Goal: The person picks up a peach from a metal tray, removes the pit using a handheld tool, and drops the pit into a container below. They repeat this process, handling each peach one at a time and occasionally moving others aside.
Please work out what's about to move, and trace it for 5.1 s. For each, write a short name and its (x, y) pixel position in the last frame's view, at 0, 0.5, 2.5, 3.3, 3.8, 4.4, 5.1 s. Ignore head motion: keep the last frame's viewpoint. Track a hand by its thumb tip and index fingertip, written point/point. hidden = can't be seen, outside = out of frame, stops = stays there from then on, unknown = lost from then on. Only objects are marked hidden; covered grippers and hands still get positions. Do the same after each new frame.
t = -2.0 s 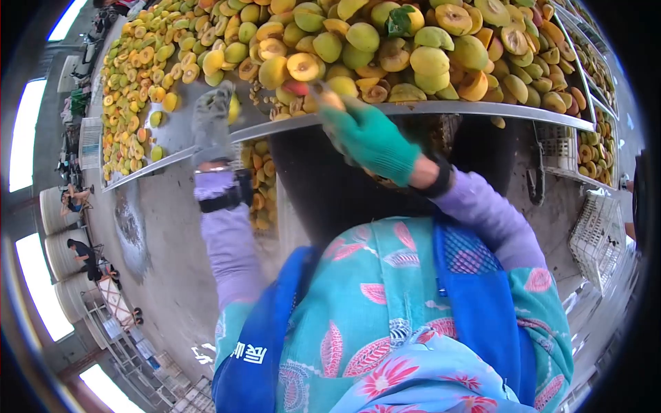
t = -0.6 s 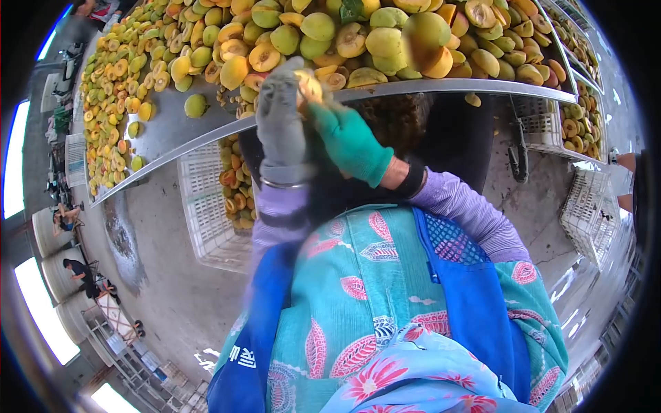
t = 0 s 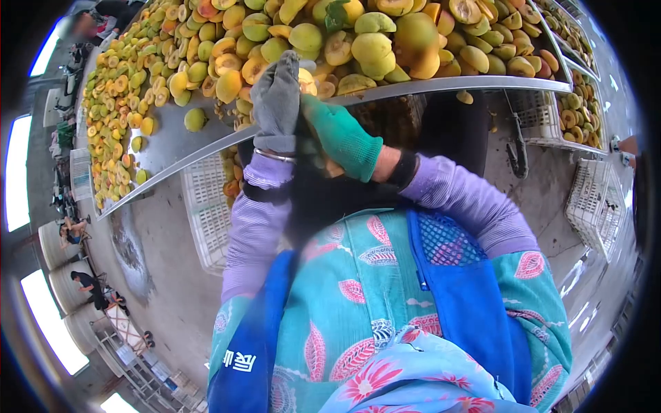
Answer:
wooden-handled pitting tool: (318, 139) (317, 83) (326, 147) (276, 98) (279, 108) (305, 123) (309, 115)
yellow peach half: (303, 83) (299, 68) hidden hidden hidden hidden hidden
green-skinned peach half: (195, 120) (195, 120) (195, 120) (247, 97) (261, 98) (292, 73) (291, 59)
left hand: (289, 58)/(303, 67) (292, 55)/(302, 52) (194, 151)/(190, 150) (253, 91)/(241, 73) (228, 82)/(242, 76) (282, 51)/(287, 53) (285, 36)/(293, 40)
right hand: (301, 95)/(295, 122) (303, 83)/(301, 86) (309, 118)/(313, 148) (260, 108)/(284, 107) (267, 114)/(288, 121) (286, 88)/(280, 119) (284, 72)/(284, 99)

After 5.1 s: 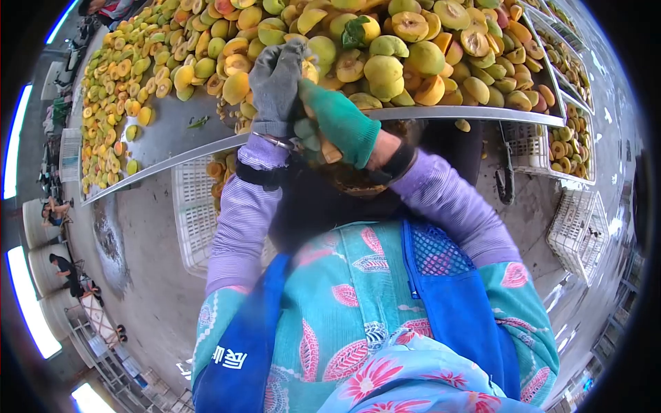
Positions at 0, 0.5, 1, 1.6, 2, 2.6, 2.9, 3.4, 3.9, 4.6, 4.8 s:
wooden-handled pitting tool: (319, 129) (326, 135) (336, 130) (322, 146) (341, 166) (296, 101) (300, 100) (321, 149) (325, 149) (336, 159) (334, 136)
green-skinned peach half: (308, 71) (323, 78) (333, 72) (298, 102) hidden hidden hidden hidden hidden hidden hidden
golden peach half: (236, 87) (236, 87) (236, 87) (236, 87) (241, 84) (280, 95) (283, 94) (296, 85) (313, 85) (319, 80) (320, 79)
left hand: (305, 47)/(311, 52) (320, 54)/(319, 61) (335, 64)/(336, 55) (270, 76)/(296, 83) (236, 94)/(228, 76) (293, 94)/(290, 74) (281, 79)/(285, 67) (278, 80)/(291, 67) (313, 68)/(318, 69) (325, 88)/(330, 87) (320, 55)/(336, 69)
right hand: (301, 83)/(298, 110) (314, 88)/(306, 117) (322, 88)/(307, 109) (305, 114)/(314, 149) (327, 138)/(328, 159) (286, 111)/(302, 109) (294, 109)/(308, 108) (302, 107)/(298, 130) (309, 99)/(304, 127) (309, 111)/(308, 137) (315, 87)/(321, 117)

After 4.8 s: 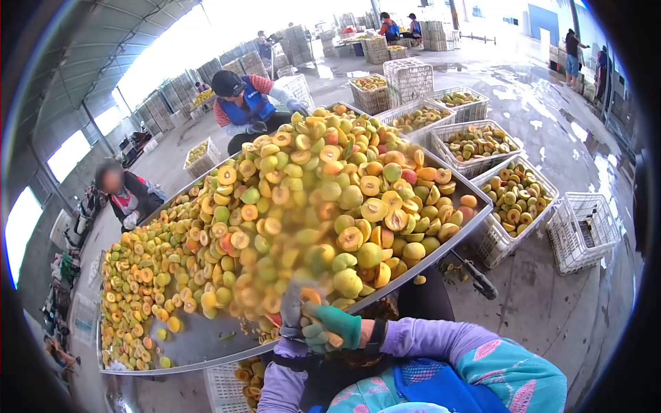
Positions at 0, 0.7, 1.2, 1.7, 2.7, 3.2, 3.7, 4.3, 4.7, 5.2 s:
wooden-handled pitting tool: (323, 330) (342, 348) (277, 317) (287, 327) (344, 335) (296, 313) (289, 314) (315, 343) (317, 334) (321, 331)
yellow-green peach half: (296, 318) (296, 318) (271, 311) (277, 322) hidden hidden hidden hidden hidden hidden
yellow peach half: hidden hidden hidden hidden hidden (262, 306) (278, 312) (294, 309) (296, 302) (305, 305)
left hand: (303, 287)/(314, 291) (242, 339)/(229, 336) (255, 305)/(260, 295) (264, 317)/(270, 310) (304, 313)/(291, 303) (272, 312)/(258, 297) (254, 305)/(277, 295) (286, 304)/(290, 299) (286, 285)/(298, 288) (302, 288)/(313, 297)
right hand: (305, 307)/(313, 323) (325, 333)/(329, 348) (277, 323)/(289, 321) (284, 333)/(294, 332) (326, 317)/(331, 333) (295, 317)/(300, 317) (287, 319)/(293, 324) (299, 319)/(297, 333) (299, 310)/(304, 332) (305, 308)/(316, 324)

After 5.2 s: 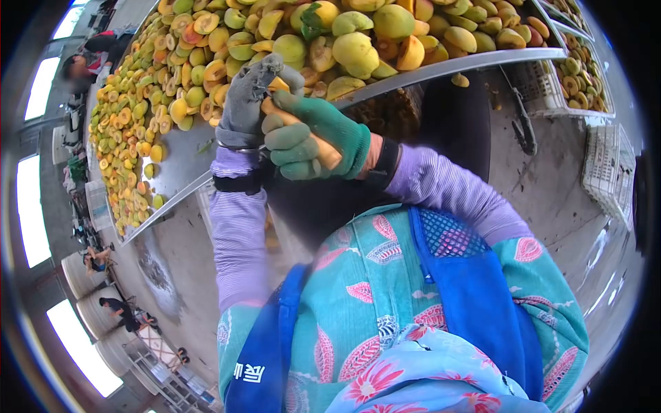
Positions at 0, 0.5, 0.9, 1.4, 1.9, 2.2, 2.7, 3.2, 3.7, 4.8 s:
wooden-handled pitting tool: (301, 132) (330, 155) (260, 120) (277, 119) (304, 151) (304, 150) (321, 151) (270, 121) (263, 123) (312, 169)
yellow peach half: hidden hidden (240, 113) (263, 113) (288, 96) (289, 98) (211, 183) hidden hidden hidden
yellow-green peach half: hidden hidden hidden hidden hidden hidden (239, 118) (223, 120) (249, 120) (284, 120)
left hand: (271, 59)/(291, 74) (232, 102)/(220, 103) (242, 115)/(232, 99) (245, 102)/(247, 95) (284, 79)/(285, 75) (290, 81)/(294, 78) (204, 152)/(207, 149) (214, 117)/(222, 103) (230, 113)/(243, 98) (274, 100)/(278, 93)
right hand: (275, 92)/(292, 120) (309, 125)/(315, 148) (258, 127)/(269, 129) (268, 126)/(278, 128) (284, 108)/(283, 142) (278, 109)/(282, 141) (297, 127)/(308, 154) (267, 128)/(280, 136) (257, 133)/(267, 131) (278, 136)/(287, 170)

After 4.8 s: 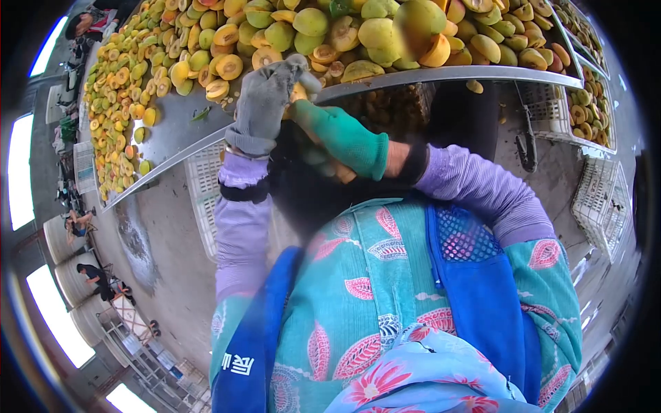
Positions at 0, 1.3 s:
wooden-handled pitting tool: (322, 150) (286, 97)
yellow peach half: (217, 90) (275, 85)
left hand: (293, 70)/(296, 65) (248, 64)/(261, 60)
right hand: (291, 109)/(294, 147) (277, 101)/(286, 101)

